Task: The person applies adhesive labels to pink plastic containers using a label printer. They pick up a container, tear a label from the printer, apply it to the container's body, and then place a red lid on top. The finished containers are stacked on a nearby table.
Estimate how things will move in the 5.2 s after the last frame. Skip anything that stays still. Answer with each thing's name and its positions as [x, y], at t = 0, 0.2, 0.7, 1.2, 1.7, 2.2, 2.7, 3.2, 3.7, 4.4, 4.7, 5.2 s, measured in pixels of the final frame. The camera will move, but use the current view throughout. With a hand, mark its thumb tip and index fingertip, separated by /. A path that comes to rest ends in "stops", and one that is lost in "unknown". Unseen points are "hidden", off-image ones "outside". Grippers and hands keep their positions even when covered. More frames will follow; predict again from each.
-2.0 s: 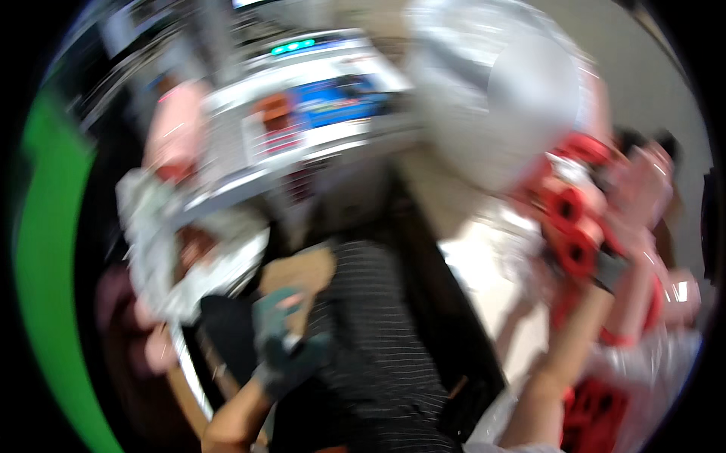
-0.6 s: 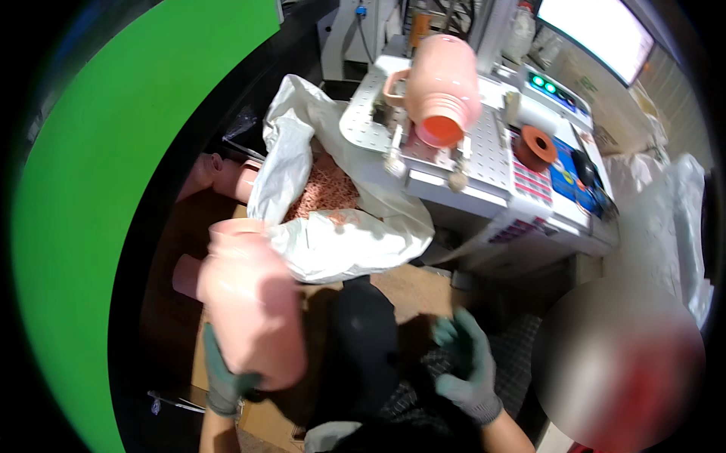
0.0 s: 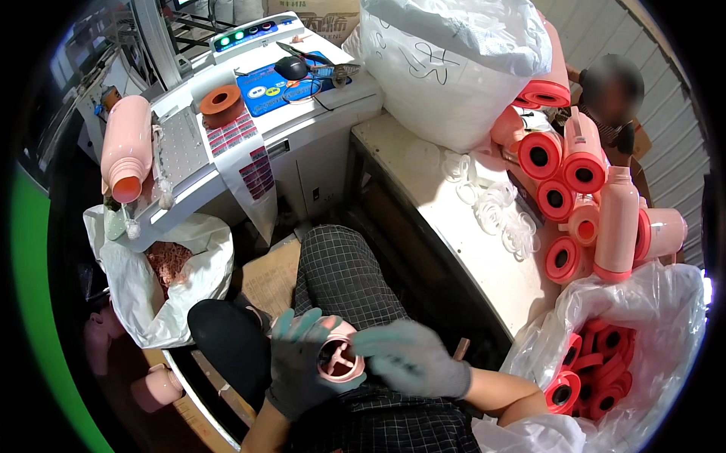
pink plastic jug with handle: [331, 349] [310, 339] [288, 357] [296, 343] [306, 336] [297, 331] [299, 338] [294, 339] [298, 337] [297, 342] [295, 339] [284, 344]
translucent white gasket ring: hidden hidden hidden hidden hidden hidden hidden hidden hidden [459, 190] [481, 177] hidden
small pink plastic sprue: [338, 358] [337, 347] [336, 310] hidden hidden hidden hidden hidden hidden hidden hidden hidden
left hand: [361, 365]/[331, 318] [375, 368]/[353, 319] [326, 381]/[297, 352] [324, 378]/[292, 344] [324, 357]/[294, 330] [325, 347]/[298, 324] [320, 367]/[287, 325] [315, 361]/[285, 322] [308, 358]/[276, 314] [298, 355]/[270, 313] [304, 347]/[263, 319] [299, 356]/[291, 356]
right hand: [378, 368]/[361, 347] [353, 372]/[348, 358] [301, 295]/[299, 280] [393, 184]/[428, 167] [399, 160]/[443, 153] [378, 301]/[450, 216] [392, 266]/[385, 271] [402, 253]/[397, 255] [430, 233]/[432, 234] [455, 192]/[463, 189] [473, 184]/[487, 174] [280, 343]/[269, 308]

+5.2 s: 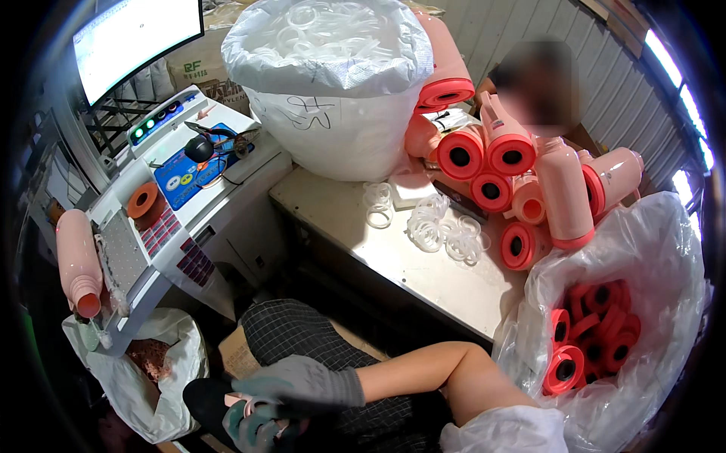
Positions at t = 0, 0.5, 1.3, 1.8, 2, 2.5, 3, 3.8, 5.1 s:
pink plastic jug with handle: [267, 413] [259, 394] [258, 394] [256, 393] [264, 391] [270, 398] [270, 398] [270, 398] [296, 400]
small red barcode label: hidden hidden hidden hidden hidden hidden hidden [192, 259] [265, 410]
left hand: [287, 420]/[278, 421] [292, 423]/[272, 411] [256, 404]/[241, 397] [257, 404]/[243, 390] [257, 398]/[246, 388] [209, 292]/[209, 290] [187, 271]/[171, 269] [193, 260]/[186, 259] [260, 423]/[251, 430]
right hand: [263, 413]/[243, 385] [289, 430]/[268, 416] [265, 418]/[256, 402] [266, 423]/[264, 406] [272, 420]/[265, 410] [223, 269]/[238, 245] [202, 256]/[201, 253] [206, 263]/[199, 252] [374, 422]/[353, 362]

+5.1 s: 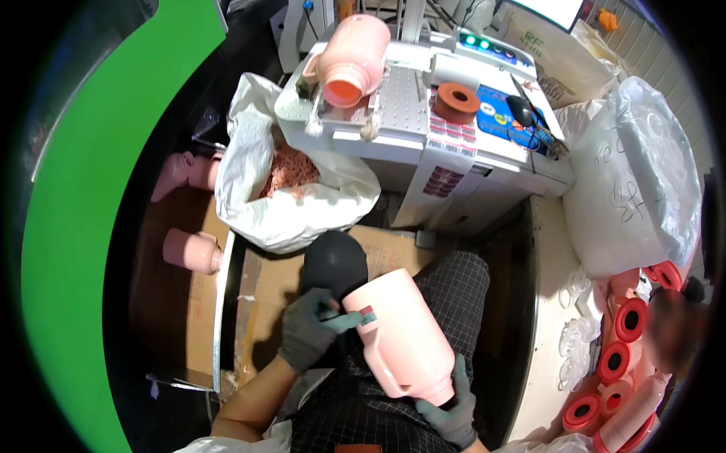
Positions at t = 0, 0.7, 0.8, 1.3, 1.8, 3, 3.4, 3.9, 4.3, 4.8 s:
pink plastic jug with handle: [353, 57] [346, 58] [363, 97] [335, 332] [389, 346] [410, 298] [434, 315] [448, 316] [433, 346] [481, 339]
pink plastic jug with handle: [403, 336] [511, 190] [499, 148] [344, 54] [351, 57] stops
red round screw lid: hidden hidden hidden hidden hidden [566, 360] [506, 319] [517, 325] [499, 381] [533, 336]
small red barcode label: [366, 315] [504, 130] [480, 93] hidden hidden [413, 315] [434, 316] [455, 326] [437, 396] [497, 373]
left hand: [349, 317]/[334, 312] [334, 117]/[334, 106] [353, 168]/[357, 155] [343, 347]/[330, 325] [346, 350]/[347, 316] [332, 262]/[345, 257] [344, 285]/[362, 294] [345, 286]/[351, 288] [358, 290]/[357, 283] [382, 313]/[374, 271]
right hand: [417, 406]/[459, 357] [549, 267]/[564, 229] [514, 232]/[565, 197] [331, 107]/[325, 62] [382, 222]/[410, 178] [559, 375]/[575, 355] [485, 359]/[514, 323] [503, 354]/[527, 323] [593, 333]/[572, 287] [530, 354]/[534, 335]

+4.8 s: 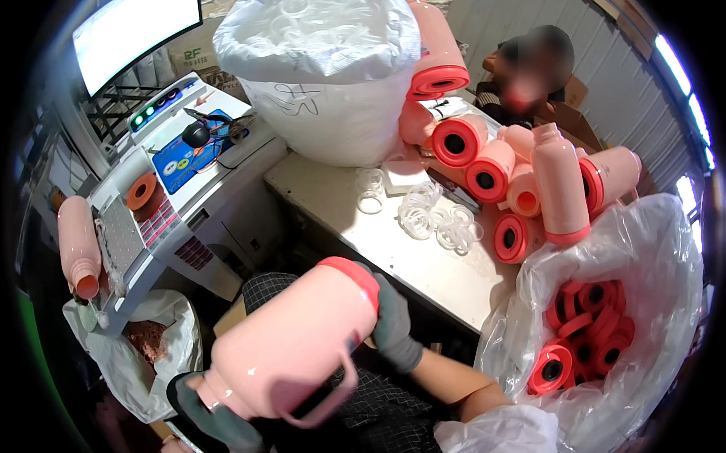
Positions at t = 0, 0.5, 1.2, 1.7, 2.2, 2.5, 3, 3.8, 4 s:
pink plastic jug with handle: [289, 344] [504, 109] hidden hidden hidden hidden hidden hidden hidden
pink plastic jug with handle: [174, 446] [176, 451] outside outside [273, 380] [253, 386] [228, 389] [262, 378] [252, 375]
red round screw lid: [352, 279] [494, 172] hidden hidden hidden hidden hidden hidden hidden
translucent white gasket ring: hidden hidden hidden hidden hidden hidden hidden [379, 199] [328, 222]
left hand: [221, 396]/[195, 375] [306, 380]/[251, 346] [180, 451]/outside outside [309, 401]/[262, 372] [312, 377]/[287, 347] [246, 387]/[205, 372] [285, 395]/[239, 361] [283, 389]/[214, 360]
right hand: [364, 294]/[355, 274] [494, 176]/[507, 162] [403, 213]/[399, 207] [225, 378]/[216, 361] [309, 361]/[316, 380] [314, 389]/[314, 376] [355, 328]/[352, 333] [372, 213]/[377, 206] [331, 237]/[332, 231]

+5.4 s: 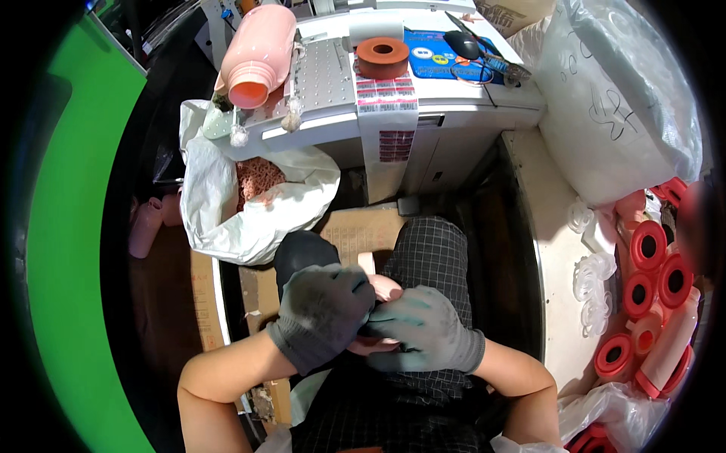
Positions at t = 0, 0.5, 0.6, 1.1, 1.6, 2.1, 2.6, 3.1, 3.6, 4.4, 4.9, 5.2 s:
pink plastic jug with handle: [256, 54] [256, 54] [256, 54] [256, 54] [256, 54] [256, 54] [256, 54] [256, 54] [267, 69] [325, 347] [354, 342] [355, 317]
pink plastic jug with handle: [375, 311] [367, 312] [367, 312] [367, 312] [367, 312] [393, 324] [386, 329] [400, 326] [456, 116] [272, 45] [261, 53] [261, 53]
strip of barcode labels: [388, 133] [386, 131] [390, 130] [391, 117] [388, 122] stops
small red barcode label: hidden hidden hidden [389, 145] [383, 149] [429, 335] [347, 314] [385, 285] [431, 62] hidden hidden hidden
left hand: [370, 313]/[362, 301] [341, 268]/[328, 229] [342, 232]/[336, 200] [382, 142]/[379, 132] [386, 150]/[383, 139] [427, 346]/[432, 336] [328, 323]/[334, 317] [301, 307]/[286, 312] [284, 141]/[283, 129] [349, 330]/[334, 300] [305, 324]/[323, 268] [329, 279]/[337, 229]
right hand: [379, 351]/[374, 328] [387, 157]/[392, 152] [397, 152]/[396, 145] [397, 150]/[397, 144] [399, 161]/[395, 146] [458, 361]/[448, 334] [416, 395]/[456, 331] [474, 362]/[479, 313] [492, 229]/[556, 164] [262, 92]/[241, 65] [467, 287]/[495, 257] [591, 434]/[599, 428]

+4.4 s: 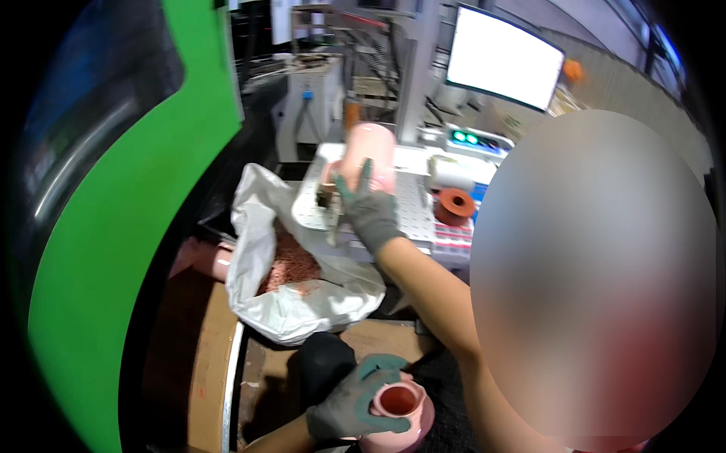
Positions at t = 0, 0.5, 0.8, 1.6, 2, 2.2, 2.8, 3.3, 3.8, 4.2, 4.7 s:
pink plastic jug with handle: [399, 417] [394, 421] [385, 404] [374, 358] [424, 385] [428, 393] [466, 400] [698, 301] hidden hidden hidden
red round screw lid: hidden hidden hidden [609, 451] [493, 372] [492, 382] [512, 372] hidden hidden hidden hidden
left hand: [406, 409]/[398, 386] [358, 404]/[380, 363] [379, 373]/[392, 335] [339, 329]/[334, 303] [351, 381]/[364, 374] [358, 382]/[375, 381] [392, 400]/[395, 379] [410, 398]/[404, 361] [311, 351]/[295, 338] [201, 292]/[201, 291] [232, 270]/[222, 278]
right hand: [347, 202]/[337, 170] [486, 385]/[510, 363] unknown

